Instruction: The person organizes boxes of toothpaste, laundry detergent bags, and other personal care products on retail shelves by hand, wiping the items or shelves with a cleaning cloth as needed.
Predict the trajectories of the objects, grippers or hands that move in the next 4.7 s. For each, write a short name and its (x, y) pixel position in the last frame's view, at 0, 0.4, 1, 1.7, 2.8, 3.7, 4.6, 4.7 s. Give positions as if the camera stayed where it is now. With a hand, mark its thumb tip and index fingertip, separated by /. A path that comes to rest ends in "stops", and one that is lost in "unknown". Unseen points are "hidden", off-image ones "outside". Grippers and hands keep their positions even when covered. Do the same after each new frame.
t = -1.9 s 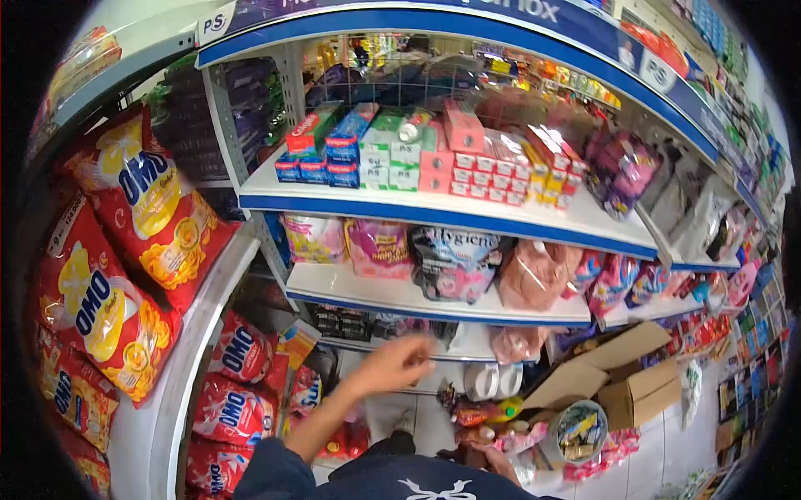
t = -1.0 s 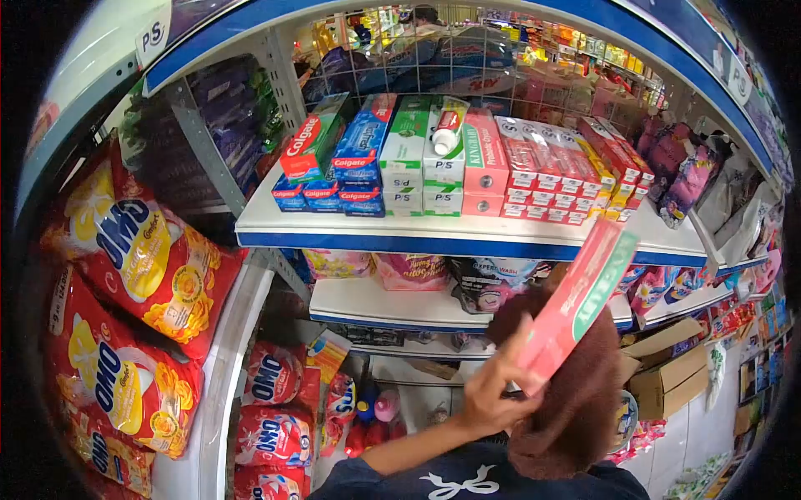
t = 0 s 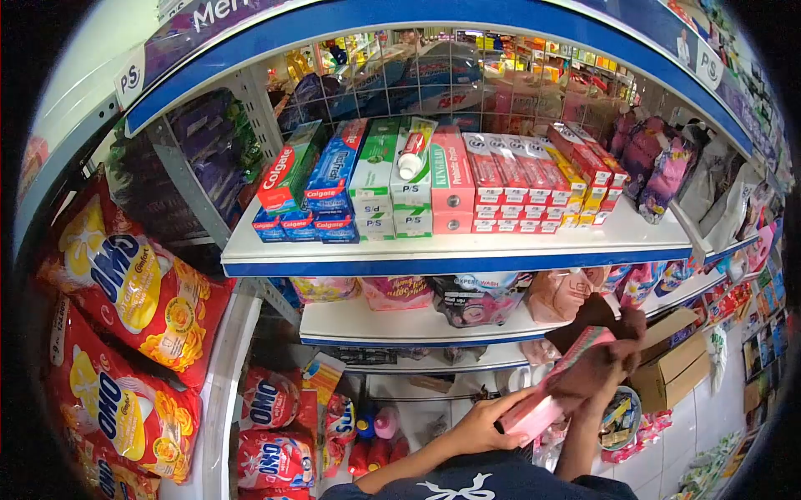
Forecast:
pink Kingbaby toothpaste box: (554, 387) (541, 365) (522, 355) (492, 338) (441, 348) (483, 420) (492, 435) (503, 425)
brown cleaning cloth: (598, 354) (529, 387) (516, 385) (486, 388) (443, 403) (473, 365) (515, 372) (532, 369)
left hand: (521, 440)/(532, 390) (510, 416)/(516, 370) (483, 419)/(495, 390) (478, 427)/(475, 401) (428, 436)/(437, 411) (484, 449)/(478, 414) (473, 444)/(486, 423) (479, 454)/(483, 423)
right hand: (613, 362)/(602, 345) (522, 403)/(547, 371) (519, 399)/(535, 357) (485, 409)/(498, 363) (441, 429)/(459, 373) (479, 386)/(482, 360) (526, 381)/(532, 361) (544, 373)/(548, 357)

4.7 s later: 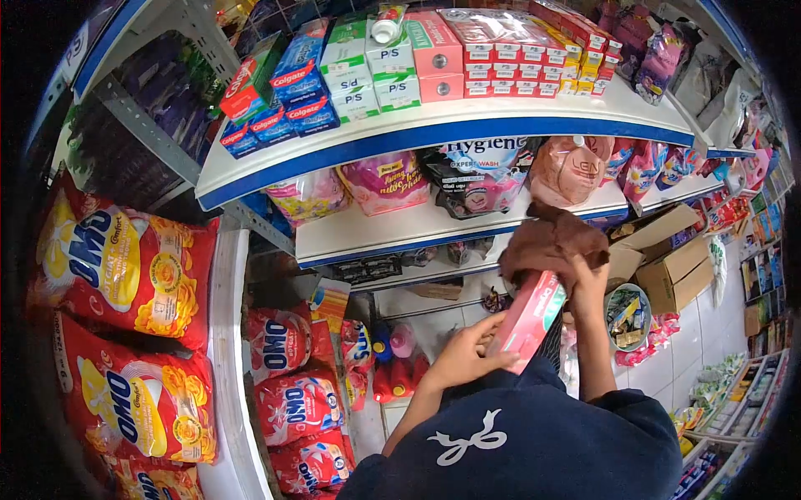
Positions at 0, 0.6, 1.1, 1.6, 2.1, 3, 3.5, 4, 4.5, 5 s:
pink Kingbaby toothpaste box: (529, 317) (486, 196) (534, 293) (409, 243) (394, 218) (401, 210) stops
Colgate toothpaste tube: (389, 20) (389, 20) (389, 20) (389, 20) (389, 20) (391, 14) (390, 14) (378, 11) (411, 278) (487, 217)
brown cleaning cloth: (553, 246) (493, 261) (570, 234) (556, 248) (561, 257) (529, 289) (527, 284) (524, 285) (544, 253) (503, 272)
left hand: (512, 352)/(509, 316) (487, 317)/(478, 290) (512, 325)/(507, 281) (365, 257)/(363, 253) (357, 226)/(342, 220) (407, 24)/(376, 11) (403, 23)/(375, 12) (385, 39)/(355, 21) (364, 208)/(402, 205) (468, 240)/(466, 225)
right hand: (568, 249)/(569, 233) (496, 304)/(503, 263) (568, 251)/(575, 232) (569, 242)/(569, 232) (573, 255)/(576, 243) (538, 281)/(537, 266) (534, 277)/(534, 262) (534, 278)/(533, 265) (568, 269)/(555, 254) (497, 269)/(509, 229)

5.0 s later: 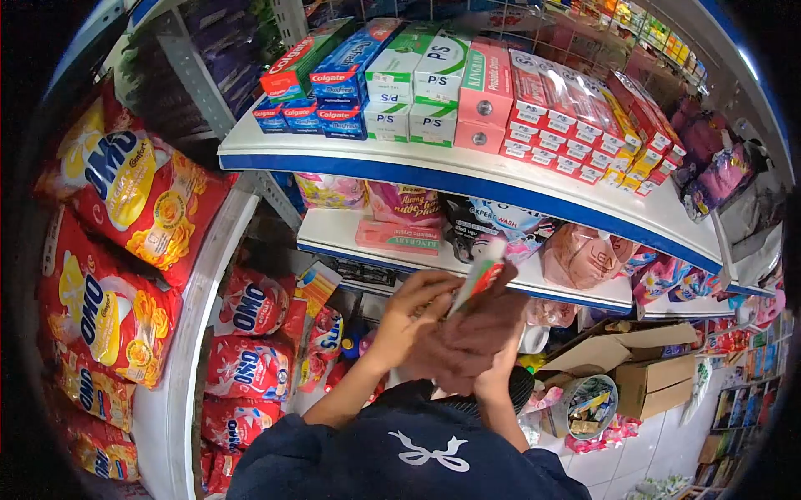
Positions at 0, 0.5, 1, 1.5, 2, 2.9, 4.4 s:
Colgate toothpaste tube: (476, 282) (502, 296) (450, 362) (467, 354) (501, 367) (475, 340) (533, 320)
brown cleaning cloth: (469, 340) (484, 338) (509, 327) (540, 331) (556, 350) (538, 313) (566, 307)
left hand: (446, 300)/(451, 283) (450, 362)/(449, 344) (443, 387)/(426, 372) (427, 363)/(427, 368) (466, 381)/(478, 381) (455, 344)/(473, 371) (531, 341)/(530, 317)
right hand: (464, 335)/(494, 301) (493, 326)/(484, 302) (521, 314)/(518, 290) (553, 320)/(544, 299) (574, 361)/(561, 314) (552, 311)/(537, 285) (560, 310)/(578, 291)

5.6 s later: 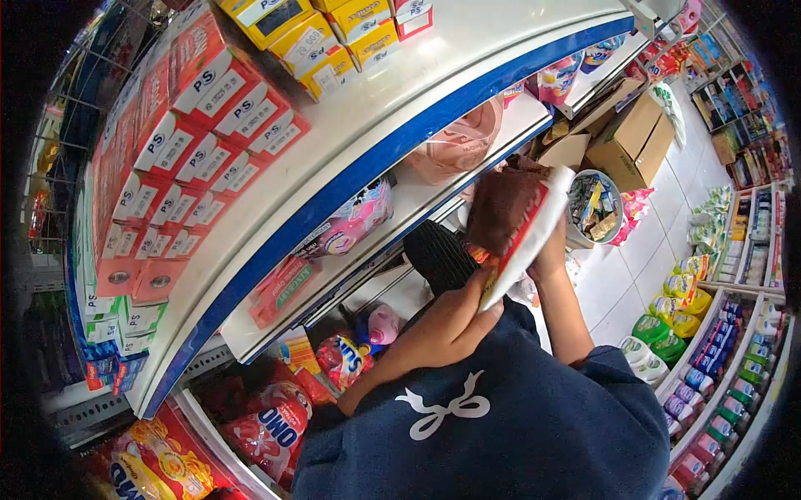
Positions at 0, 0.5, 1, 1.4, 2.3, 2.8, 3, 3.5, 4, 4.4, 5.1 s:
Colgate toothpaste tube: (526, 237) (499, 224) (493, 225) (489, 228) (479, 240) (471, 246) (464, 242) (541, 214) (516, 30) (491, 10) (491, 10)
brown cleaning cloth: (504, 212) (531, 225) (529, 251) (517, 239) (511, 253) (513, 240) (509, 237) (570, 260) outside (709, 150) (489, 225)
left hand: (494, 305)/(491, 268) (497, 295)/(477, 262) (492, 295)/(488, 252) (494, 287)/(471, 244) (480, 289)/(470, 288) (473, 293)/(469, 287) (463, 289)/(460, 276) (450, 306)/(457, 271) (453, 307)/(460, 285) (285, 225)/(181, 174) (195, 158)/(129, 105)
right hand: (538, 197)/(527, 179) (509, 224)/(512, 202) (497, 243)/(499, 219) (492, 245)/(484, 225) (496, 245)/(470, 231) (488, 241)/(483, 222) (481, 235)/(480, 211) (513, 255)/(499, 228) outside (671, 83)/(700, 48) (499, 238)/(495, 223)

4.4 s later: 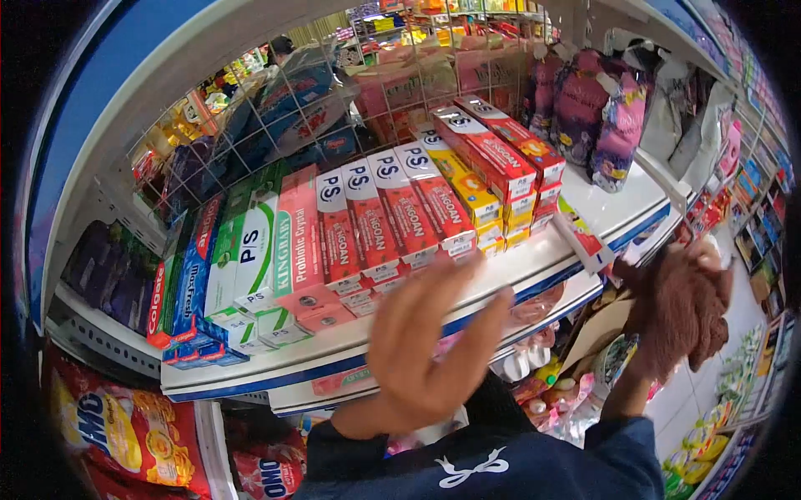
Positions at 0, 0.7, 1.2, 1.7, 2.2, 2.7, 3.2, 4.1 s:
brown cleaning cloth: (680, 304) (537, 367) (528, 375) (551, 381) (512, 402) (315, 258) (303, 201) (350, 167)
left hand: (493, 320)/(492, 291) (431, 269)/(404, 216) (433, 266)/(405, 203) (439, 267)/(412, 216) (408, 292)/(373, 250) (344, 300)/(309, 272) (339, 304)/(306, 276) (340, 319)/(322, 285)
right hand: (659, 271)/(686, 239) (542, 377)/(542, 366) (529, 382)/(533, 369) (552, 385)/(555, 370) (527, 410)/(508, 380) (345, 268)/(320, 233) (317, 208)/(309, 181) (312, 170)/(338, 161)

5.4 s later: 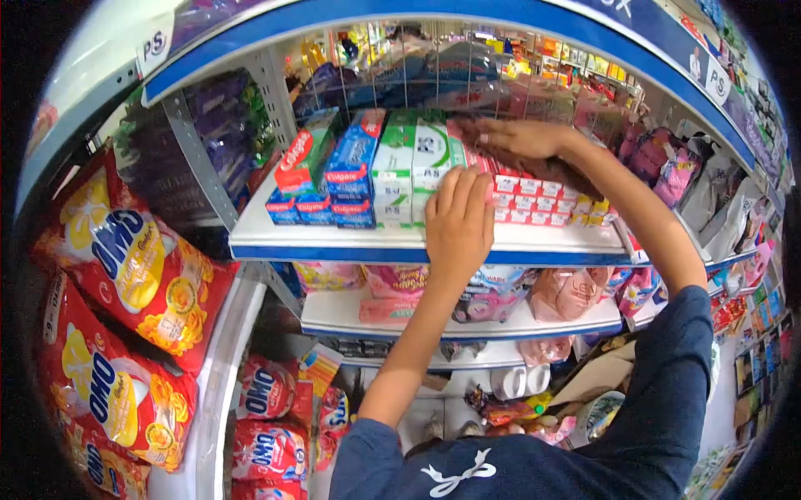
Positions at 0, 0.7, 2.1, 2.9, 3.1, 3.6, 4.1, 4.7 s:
brown cleaning cloth: (519, 156) (528, 161) (494, 136) (500, 141) (518, 149) (582, 255) (595, 257) (570, 279)
left hand: (490, 205)/(486, 175) (506, 205)/(507, 177) (498, 209)/(506, 178) (503, 211)/(516, 173) (506, 205)/(526, 175) (505, 206)/(518, 174) stops
right hand: (481, 142)/(473, 125) (504, 147)/(493, 130) (500, 141)/(491, 124) (492, 162)/(484, 142) (514, 180)/(516, 151) (549, 274)/(553, 245) (579, 268)/(595, 239) (565, 281)/(562, 267)

